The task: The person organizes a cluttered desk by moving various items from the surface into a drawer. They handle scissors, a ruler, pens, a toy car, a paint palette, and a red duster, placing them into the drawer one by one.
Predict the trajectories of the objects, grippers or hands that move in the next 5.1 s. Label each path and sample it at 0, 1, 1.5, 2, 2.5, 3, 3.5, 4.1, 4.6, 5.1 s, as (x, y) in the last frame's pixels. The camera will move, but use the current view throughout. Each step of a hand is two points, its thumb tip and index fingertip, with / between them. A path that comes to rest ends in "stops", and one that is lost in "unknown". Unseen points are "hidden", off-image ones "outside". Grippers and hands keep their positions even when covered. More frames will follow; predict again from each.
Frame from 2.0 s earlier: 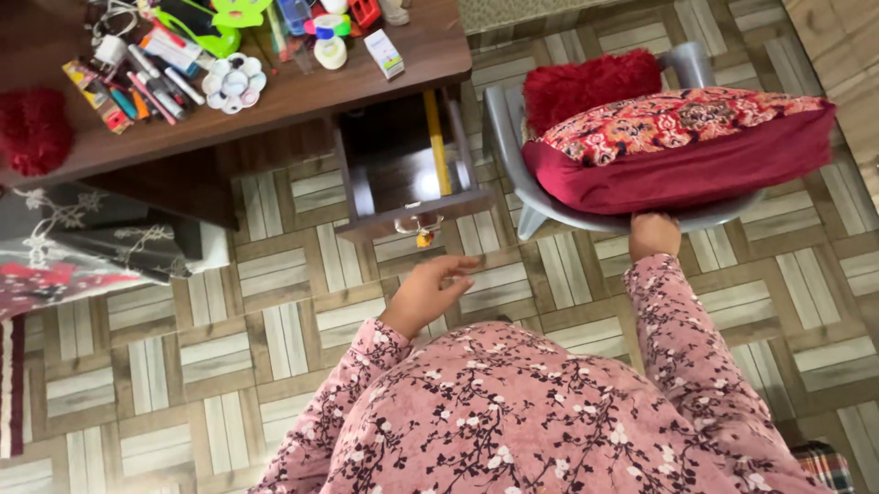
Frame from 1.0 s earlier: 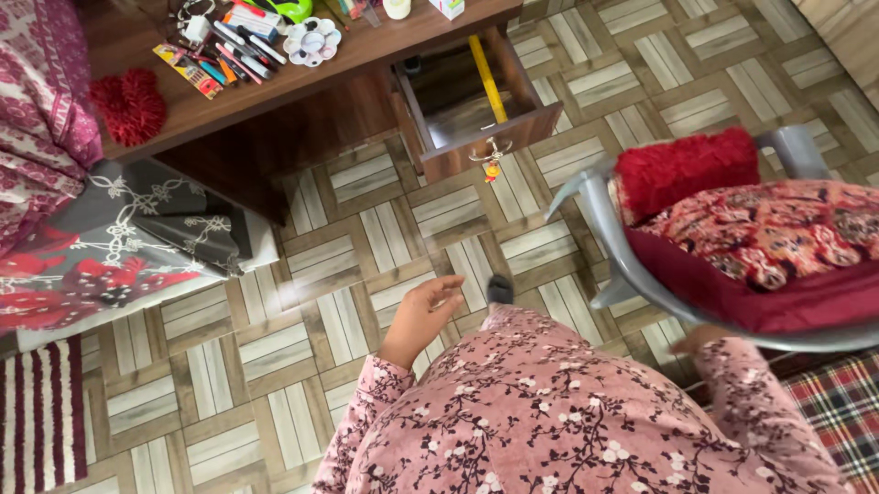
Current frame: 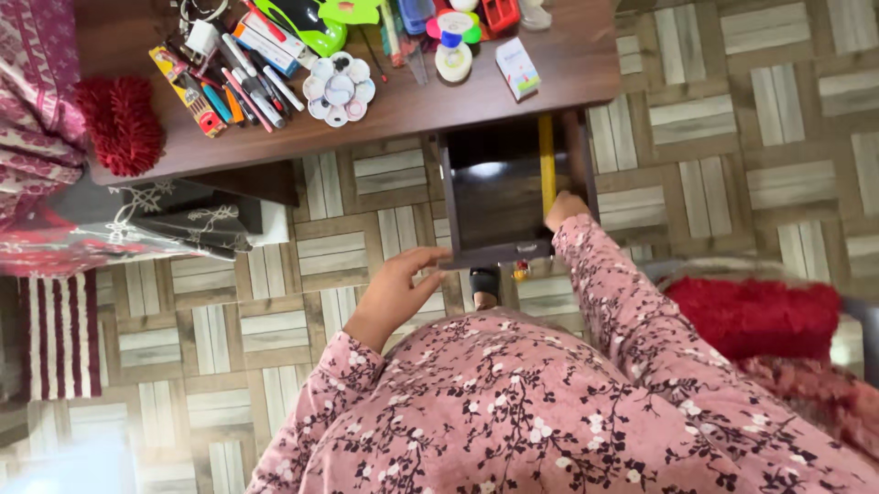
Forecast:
yellow ruler: (547, 162) (609, 198) (576, 37) (629, 105) stops
small black case: hidden hidden hidden hidden hidden (419, 155) (452, 140) stops
red shaggy duster: (119, 125) (119, 125) (119, 125) (119, 125) (119, 125) (119, 125) (119, 125) (118, 160) (415, 217) (607, 226)
left hand: (442, 276)/(447, 251) (420, 234)/(430, 213) (401, 255)/(408, 231) (399, 303)/(394, 282) (381, 326)/(373, 305) (340, 290)/(342, 268) (176, 210)/(131, 181) (163, 168)/(133, 151) (406, 239)/(421, 208) (482, 203)/(507, 188)
right hand: (550, 208)/(562, 199) (645, 271)/(659, 261) (568, 111)/(608, 98) (492, 193)/(495, 165) (475, 204)/(481, 175) (401, 177)/(404, 128) (349, 220)/(347, 192) (346, 238)/(353, 217) (457, 225)/(461, 208) (589, 240)/(622, 225)

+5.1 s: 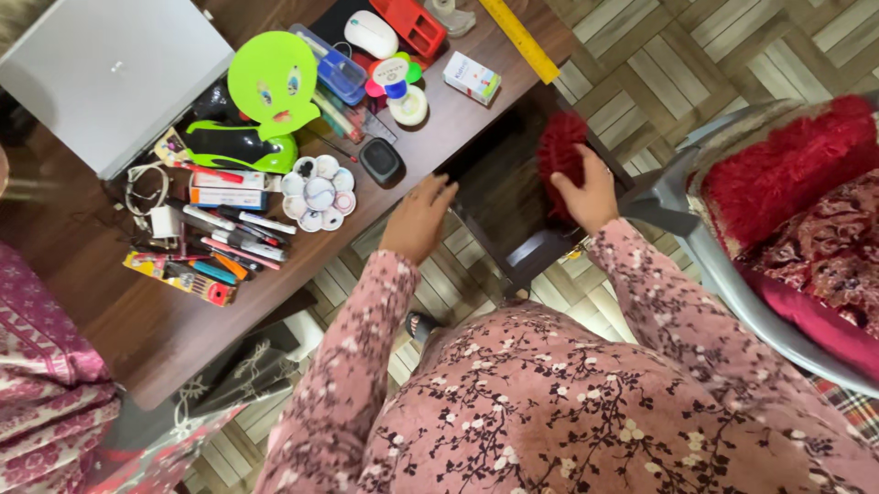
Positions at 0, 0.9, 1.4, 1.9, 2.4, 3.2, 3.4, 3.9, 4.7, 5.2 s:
red shaggy duster: (563, 162) (519, 140) (536, 161) (552, 182) (499, 145) (548, 185) (512, 153) (512, 165) (569, 173) (517, 219)
left hand: (439, 212)/(452, 185) (467, 144)/(472, 124) (464, 146)/(466, 126) (468, 166)/(471, 144) (496, 249)/(486, 214) (501, 253)/(486, 215) (500, 252)/(485, 204) (502, 252)/(481, 209) (508, 254)/(487, 209) (478, 248)/(450, 216)
right hand: (556, 177)/(577, 145) (514, 144)/(524, 119) (496, 124)/(505, 114) (556, 185)/(563, 177) (499, 158)/(496, 149) (559, 171)/(567, 162) (508, 150)/(508, 138) (487, 196)/(476, 193) (568, 192)/(567, 193) (525, 208)/(517, 211)

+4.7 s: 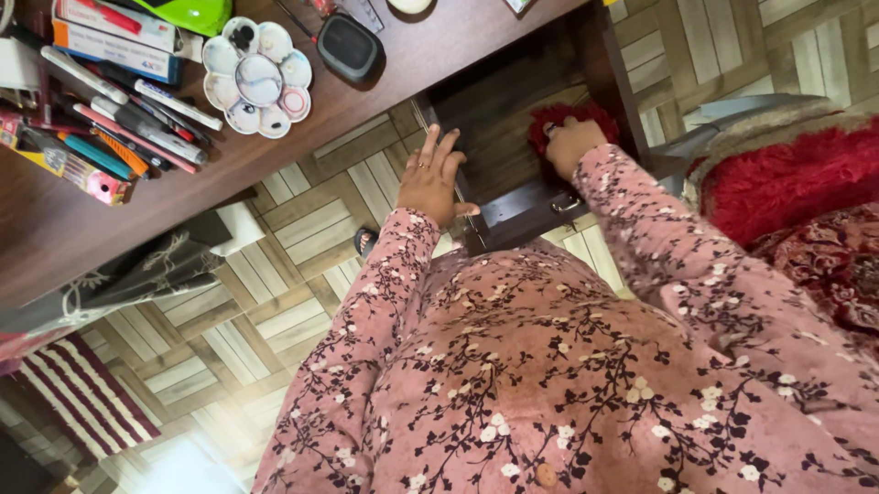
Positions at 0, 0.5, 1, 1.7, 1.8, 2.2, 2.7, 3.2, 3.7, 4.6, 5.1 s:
red shaggy duster: (566, 130) (494, 173) (408, 149) (205, 210) (208, 212) (296, 217) (485, 143) (548, 124) (505, 156) (480, 114) hidden
left hand: (473, 215)/(460, 157) (438, 203)/(412, 158) (345, 235)/(331, 137) (194, 237)/(186, 183) (206, 233)/(196, 182) (290, 210)/(294, 178) (389, 199)/(392, 161) (429, 208)/(436, 167) (436, 204)/(440, 169) (443, 206)/(445, 168) (435, 214)/(437, 170)
right hand: (559, 154)/(558, 153) (506, 162)/(496, 163) (432, 114)/(415, 100) (302, 175)/(309, 144) (286, 217)/(291, 165) (311, 269)/(309, 196) (497, 158)/(504, 110) (542, 161)/(538, 148) (489, 195)/(490, 188) (460, 153)/(447, 125) (471, 52)/(470, 34)

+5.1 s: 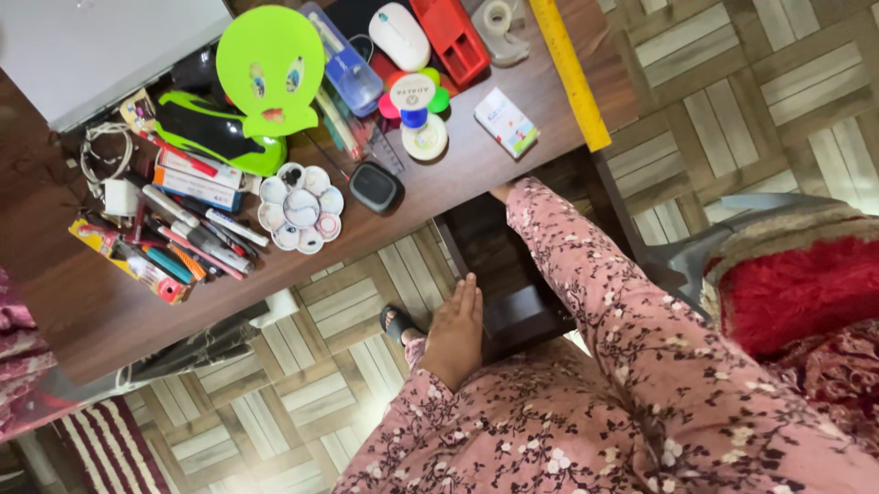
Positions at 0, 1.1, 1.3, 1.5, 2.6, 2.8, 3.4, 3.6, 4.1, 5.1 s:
red shaggy duster: hidden (586, 167) (576, 222) (572, 242) (604, 314) (667, 299) (504, 375) (521, 367) (653, 247) (523, 261)
left hand: (472, 328)/(474, 287) (463, 332)/(468, 290) (457, 340)/(464, 296) (452, 339)/(460, 293) (422, 344)/(441, 310) (403, 354)/(421, 323) (391, 356)/(408, 323) (387, 362)/(403, 327) (387, 366)/(398, 331) (384, 363)/(391, 327)
right hand: (504, 163)/(502, 146) (570, 172)/(581, 151) (559, 206)/(572, 163) (576, 244)/(577, 213) (624, 319)/(642, 297) (651, 314)/(673, 285) (496, 384)/(510, 355) (522, 380)/(536, 356) (633, 281)/(638, 258) (510, 263)/(518, 240)

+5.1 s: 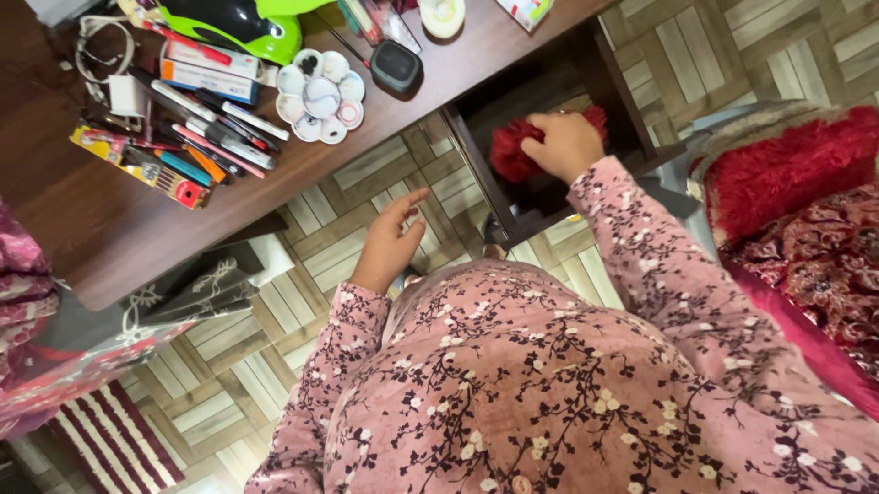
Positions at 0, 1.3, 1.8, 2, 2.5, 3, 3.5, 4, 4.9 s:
red shaggy duster: (536, 144) (490, 180) (516, 223) (476, 144) (501, 180) (461, 142) (497, 224) (430, 173) (419, 199)
left hand: (421, 223)/(426, 191) (375, 239)/(380, 208) (383, 238)/(388, 206) (385, 241)/(390, 208) (389, 239)/(391, 208) (395, 235)/(399, 203) (380, 239)/(380, 207) (392, 213)/(389, 168) (362, 212)/(395, 187)
right hand: (525, 145)/(530, 128) (491, 211)/(482, 178) (512, 204)/(518, 203) (489, 158)/(486, 133) (518, 195)/(515, 188) (480, 168)/(466, 143) (500, 226)/(490, 225) (465, 159)/(421, 138) (427, 194)/(431, 174)

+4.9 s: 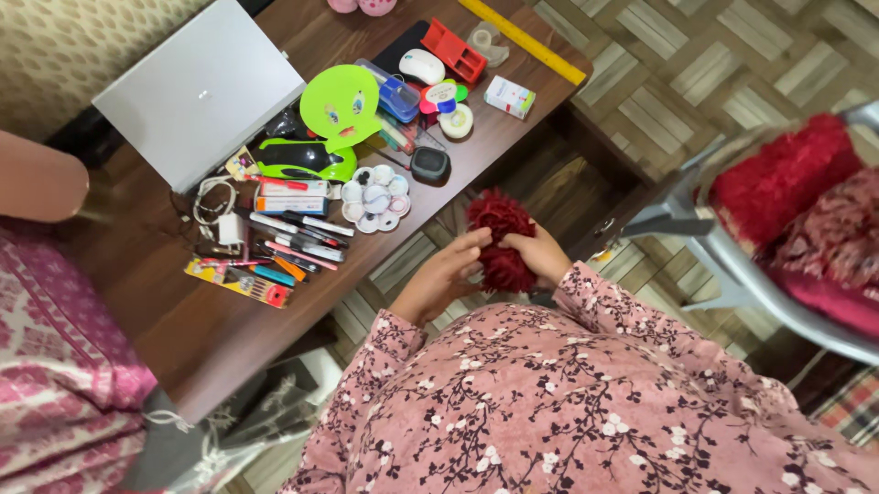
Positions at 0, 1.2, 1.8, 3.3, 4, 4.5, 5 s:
red shaggy duster: (501, 240) (612, 196) (589, 208) (495, 221) (542, 197) (542, 249) (584, 203)
left hand: (471, 250)/(483, 232) (520, 332)/(509, 316) (547, 319)/(531, 299) (597, 301)/(552, 280) (596, 305)/(561, 282) (588, 311)/(559, 285) (585, 296)/(546, 283)
right hand: (502, 239)/(498, 225) (611, 187)/(601, 190) (582, 196)/(570, 198) (509, 223)/(480, 213) (554, 206)/(531, 190) (565, 256)/(561, 265) (601, 193)/(572, 209)

